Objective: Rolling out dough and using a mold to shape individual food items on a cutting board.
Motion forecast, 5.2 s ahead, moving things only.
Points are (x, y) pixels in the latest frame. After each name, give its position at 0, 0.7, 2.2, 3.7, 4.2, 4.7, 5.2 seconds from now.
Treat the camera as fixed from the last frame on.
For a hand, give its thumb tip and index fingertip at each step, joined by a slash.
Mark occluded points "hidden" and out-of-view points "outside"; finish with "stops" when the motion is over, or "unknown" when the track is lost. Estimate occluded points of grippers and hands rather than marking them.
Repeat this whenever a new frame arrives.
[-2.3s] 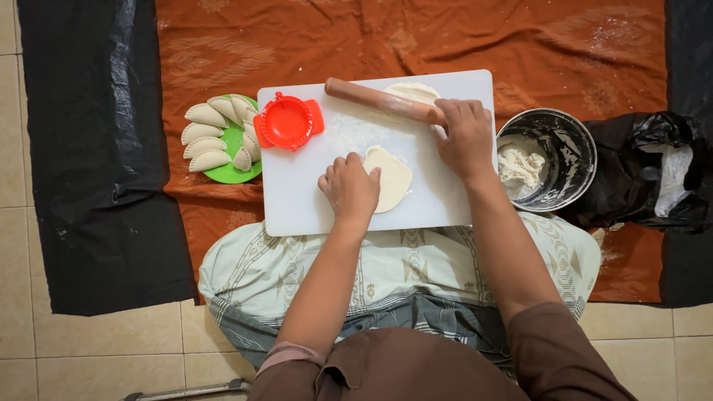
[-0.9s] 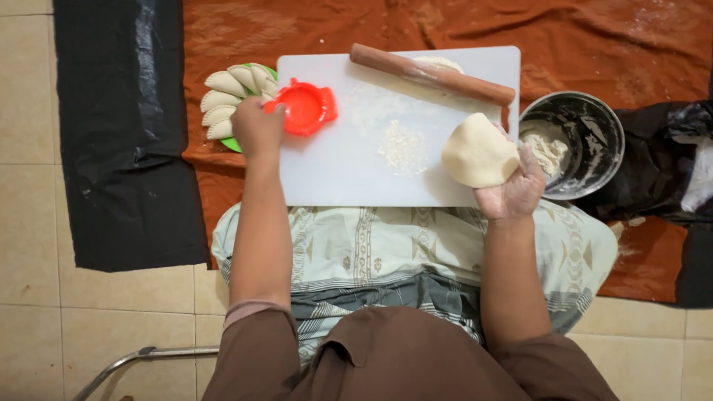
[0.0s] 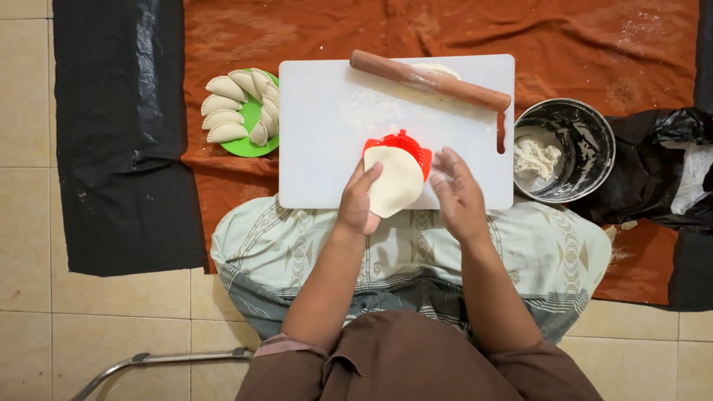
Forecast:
flat round dough wrapper: (393, 180) (399, 162) (397, 152) (402, 184) (399, 175) (399, 167) (398, 168)
left hand: (378, 165)/(381, 145) (379, 165)/(373, 157) (357, 159)/(362, 158) (395, 175)/(395, 160) (394, 161)/(388, 156) (394, 169)/(380, 152) (388, 169)/(378, 153)
right hand: (433, 179)/(443, 149) (419, 156)/(438, 130) (380, 185)/(387, 153) (406, 168)/(410, 158) (407, 167)/(414, 143) (404, 175)/(423, 130) (405, 178)/(421, 132)

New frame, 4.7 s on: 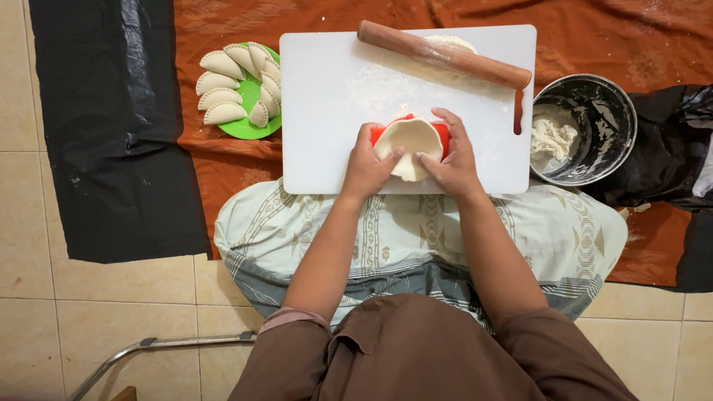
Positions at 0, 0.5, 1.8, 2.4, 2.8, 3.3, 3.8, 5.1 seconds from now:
red plastic dumpling mold: (409, 139) (408, 140) (412, 147) (410, 148) (412, 149) (408, 141) (410, 137) (411, 157)
flat round dough wrapper: (409, 148) (408, 149) (414, 162) (411, 162) (412, 164) (408, 147) (408, 142) (410, 173)
left hand: (404, 150)/(387, 132) (398, 150)/(386, 132) (410, 162)/(399, 143) (408, 143)/(396, 143) (408, 148)/(400, 142) (409, 161)/(383, 127) (404, 163)/(383, 126) (400, 153)/(392, 132)
right hand: (414, 156)/(436, 107) (415, 159)/(433, 110) (415, 146)/(430, 135) (417, 144)/(420, 133) (412, 151)/(422, 130) (413, 164)/(433, 115) (416, 164)/(440, 108) (413, 153)/(416, 149)

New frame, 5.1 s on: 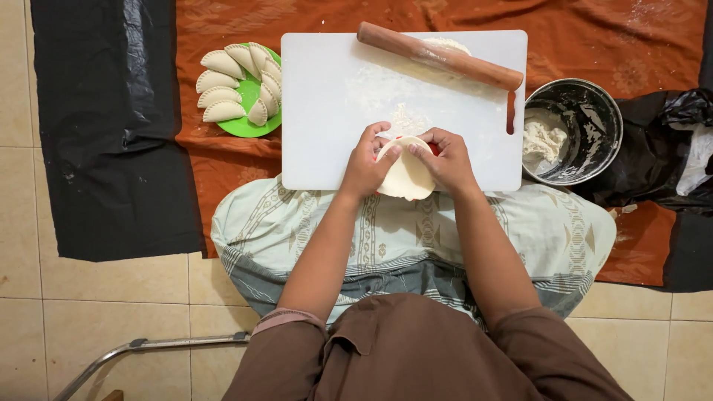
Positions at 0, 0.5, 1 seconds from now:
right hand: (409, 149)/(413, 145) (405, 152)/(416, 150) (425, 147)/(420, 128)

